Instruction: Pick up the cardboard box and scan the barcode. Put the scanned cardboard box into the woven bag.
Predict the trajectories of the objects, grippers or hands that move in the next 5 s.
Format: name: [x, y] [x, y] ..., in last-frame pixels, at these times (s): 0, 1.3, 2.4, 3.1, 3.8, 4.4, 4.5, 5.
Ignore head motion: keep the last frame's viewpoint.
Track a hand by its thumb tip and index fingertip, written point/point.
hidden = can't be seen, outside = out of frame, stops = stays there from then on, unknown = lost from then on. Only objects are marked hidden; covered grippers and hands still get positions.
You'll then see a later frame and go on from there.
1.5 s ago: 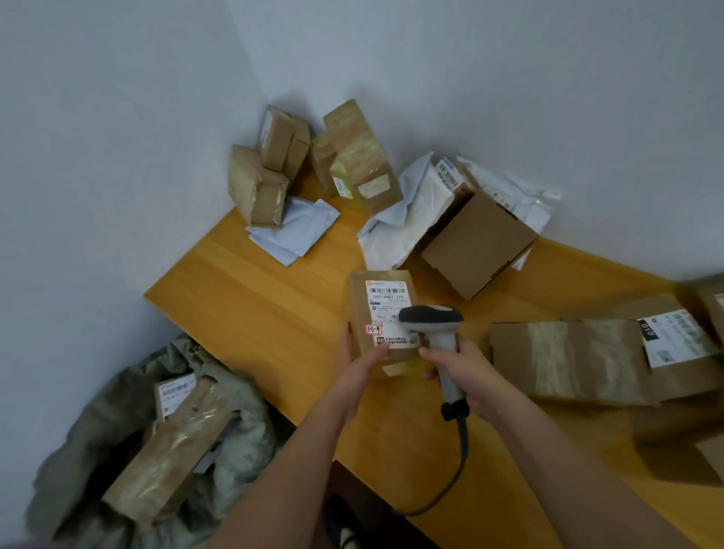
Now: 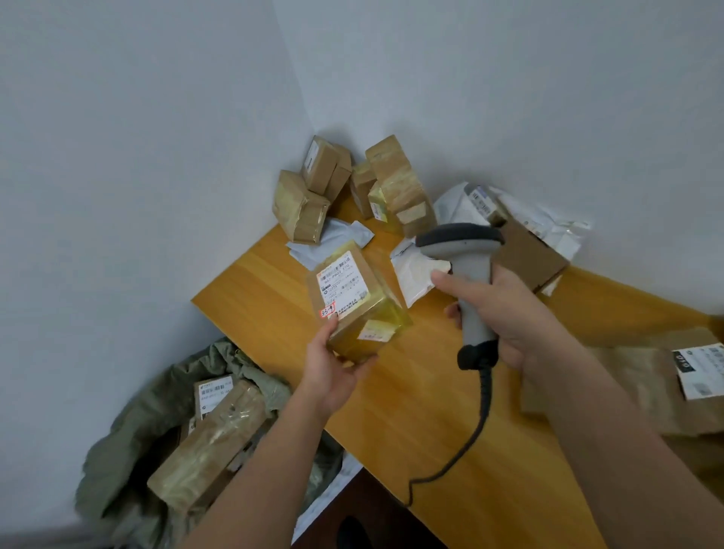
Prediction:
gray handheld barcode scanner: [471, 277] [185, 387] [234, 356] [347, 276] [379, 280] [374, 273] [366, 271] [334, 259]
small yellow-taped box with large white label: [354, 301] [188, 423] [133, 443] stops
taped brown box with red sticker and barcode label: [393, 171] [393, 171] [393, 171] [393, 171] [340, 282] [322, 288] [325, 291] [289, 273]
green woven bag: [192, 447] [160, 460] [178, 450] [175, 411] stops
left hand: [344, 318]/[355, 319] [67, 445]/[42, 425] [104, 414]/[109, 382] [232, 332]/[228, 319] [329, 281]/[299, 267] [323, 329]/[293, 277] [312, 331]/[292, 269] [239, 279]/[245, 287]
right hand: [428, 271]/[439, 271] [136, 415]/[196, 378] [214, 364]/[240, 350] [329, 274]/[351, 265] [362, 281]/[379, 272] [348, 269]/[366, 272] [340, 267]/[356, 273] [307, 252]/[317, 261]

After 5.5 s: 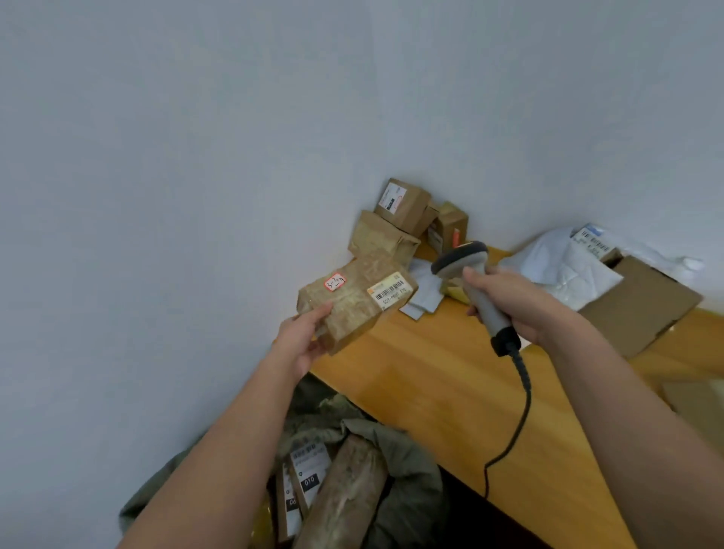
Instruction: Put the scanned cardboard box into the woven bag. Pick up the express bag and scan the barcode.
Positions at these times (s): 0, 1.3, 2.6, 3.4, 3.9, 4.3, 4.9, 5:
gray handheld barcode scanner: [476, 285] [531, 221] [353, 375] [334, 422] [324, 416] [329, 425] [337, 405] [350, 401]
taped brown box with red sticker and barcode label: [355, 297] [356, 289] [288, 391] [284, 441] [275, 445] [297, 462] [283, 441] [283, 441]
green woven bag: [300, 475] [300, 475] [300, 475] [267, 511] [284, 496] [278, 496] [291, 499] [303, 503]
left hand: [335, 305]/[329, 310] [337, 293]/[328, 296] [218, 412]/[242, 421] [141, 428]/[139, 381] [156, 432]/[130, 382] [151, 436]/[117, 387] [152, 439]/[123, 396] [191, 444]/[202, 402]
right hand: [460, 266]/[461, 282] [511, 197]/[498, 221] [317, 366]/[331, 378] [295, 417]/[318, 426] [298, 430]/[319, 418] [307, 449]/[335, 403] [316, 431]/[330, 398] [331, 423]/[344, 392]

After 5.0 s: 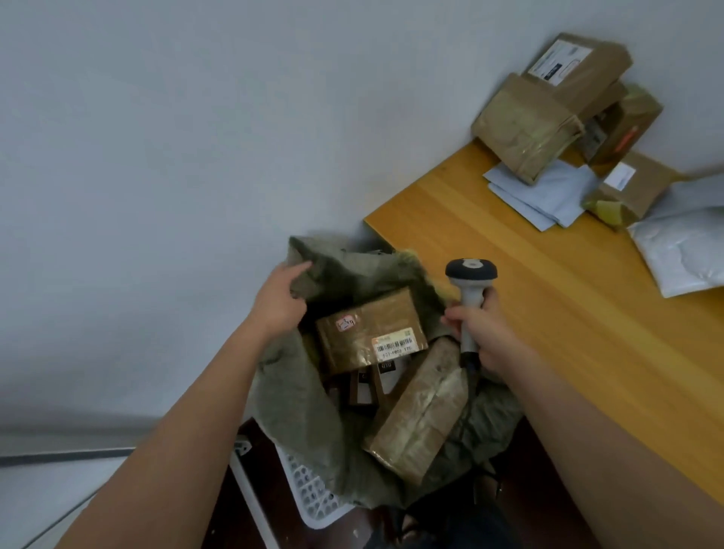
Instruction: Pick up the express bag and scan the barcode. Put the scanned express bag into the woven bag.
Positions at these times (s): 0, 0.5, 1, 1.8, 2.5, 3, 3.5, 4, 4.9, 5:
gray handheld barcode scanner: [471, 299] [599, 289] outside outside outside outside outside outside outside outside
green woven bag: [373, 379] [391, 380] stops
white padded express bag: [682, 251] [682, 251] [682, 251] [682, 251] [662, 272] [616, 293] [609, 347] [640, 397] [592, 381] [589, 375]
left hand: [295, 297]/[307, 259] [339, 299]/[333, 266] [479, 263]/[470, 240] [602, 285]/[592, 272] [655, 313]/[652, 294] [644, 330]/[642, 306] [595, 382]/[594, 377] [615, 334]/[617, 312] [616, 394]/[593, 360] [624, 412]/[565, 367]
right hand: [444, 316]/[463, 288] [568, 289]/[584, 278] [714, 270]/outside outside outside outside outside outside outside outside

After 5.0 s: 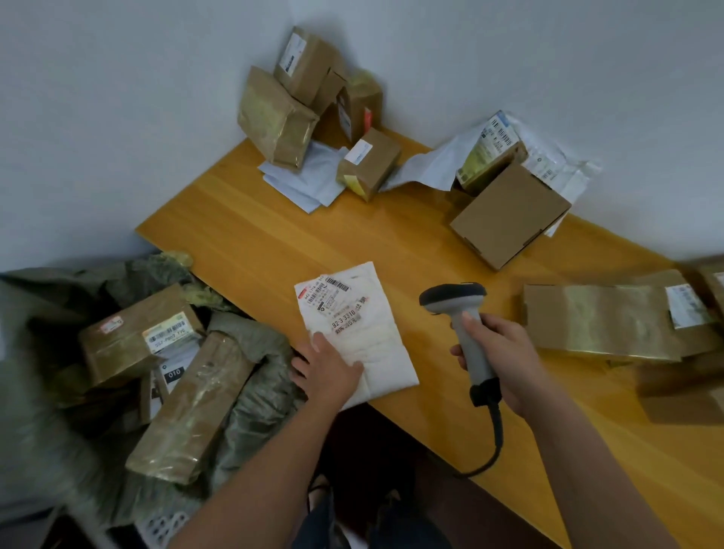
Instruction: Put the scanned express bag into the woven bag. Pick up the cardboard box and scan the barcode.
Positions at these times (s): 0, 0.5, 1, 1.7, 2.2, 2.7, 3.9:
gray handheld barcode scanner: [465, 326] [407, 295] [419, 244] [444, 223] [381, 219] [280, 227] [658, 329]
white padded express bag: [355, 334] [343, 340] [334, 339] [335, 335] [326, 333] [163, 313] [167, 326]
left hand: [360, 360]/[316, 334] [330, 373]/[304, 351] [314, 371]/[297, 347] [312, 362]/[295, 334] [294, 359]/[285, 326] [90, 331]/[78, 338] [383, 278]/[398, 259]
right hand: [459, 312]/[452, 318] [406, 276]/[397, 287] [413, 220]/[400, 253] [438, 184]/[419, 234] [367, 181]/[355, 229] [261, 188]/[262, 225] [679, 296]/[644, 304]

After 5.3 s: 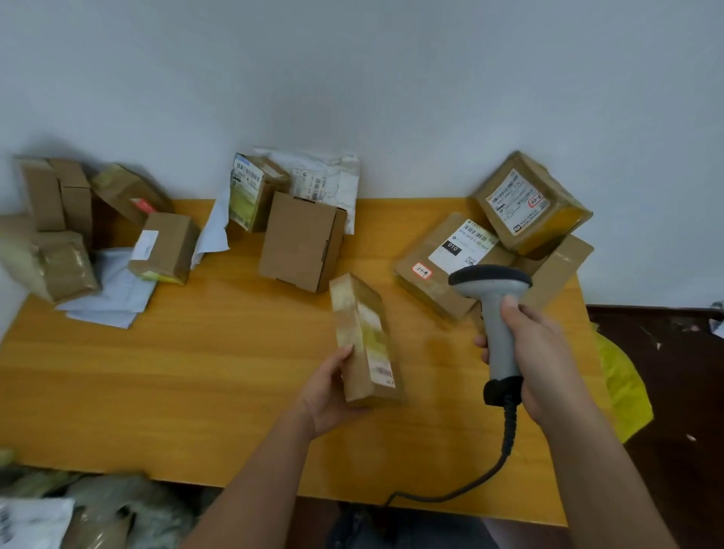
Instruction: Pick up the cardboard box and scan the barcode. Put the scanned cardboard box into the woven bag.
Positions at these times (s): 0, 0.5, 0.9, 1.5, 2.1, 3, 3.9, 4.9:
gray handheld barcode scanner: [498, 317] [451, 340] [453, 341] [417, 364] [386, 335] [414, 270] [158, 415] [121, 448]
flat taped box with yellowish white label: [365, 340] [368, 386] [375, 393] [356, 389] [346, 366] [318, 355] [31, 530] outside
left hand: [355, 346]/[372, 356] [343, 411]/[340, 383] [340, 355]/[316, 324] [345, 370]/[310, 386] [347, 387]/[331, 384] [322, 373]/[315, 379] outside [72, 517]/[45, 506]
right hand: [502, 292]/[491, 302] [451, 313]/[438, 323] [451, 315]/[441, 325] [400, 362]/[410, 356] [370, 329]/[378, 325] [401, 244]/[392, 273] [109, 413]/[150, 421] [79, 443]/[106, 444]

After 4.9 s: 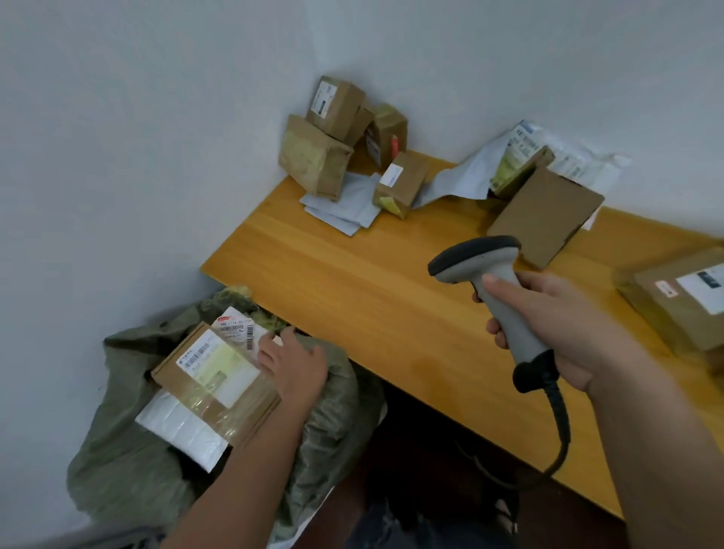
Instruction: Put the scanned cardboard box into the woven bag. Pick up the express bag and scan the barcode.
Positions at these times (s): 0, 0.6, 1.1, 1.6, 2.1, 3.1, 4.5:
gray handheld barcode scanner: [500, 294] outside outside outside outside [688, 342] outside
flat brown box with white label and red sticker: outside outside outside [685, 330] [634, 317] [589, 346] [627, 340]
left hand: [312, 352]/[292, 335] [704, 353]/[682, 313] outside [573, 354]/[569, 342] [560, 358]/[548, 347] [512, 337]/[509, 362] [578, 380]/[569, 373]
right hand: [477, 276]/[469, 290] outside outside outside outside [671, 334]/[665, 334] outside

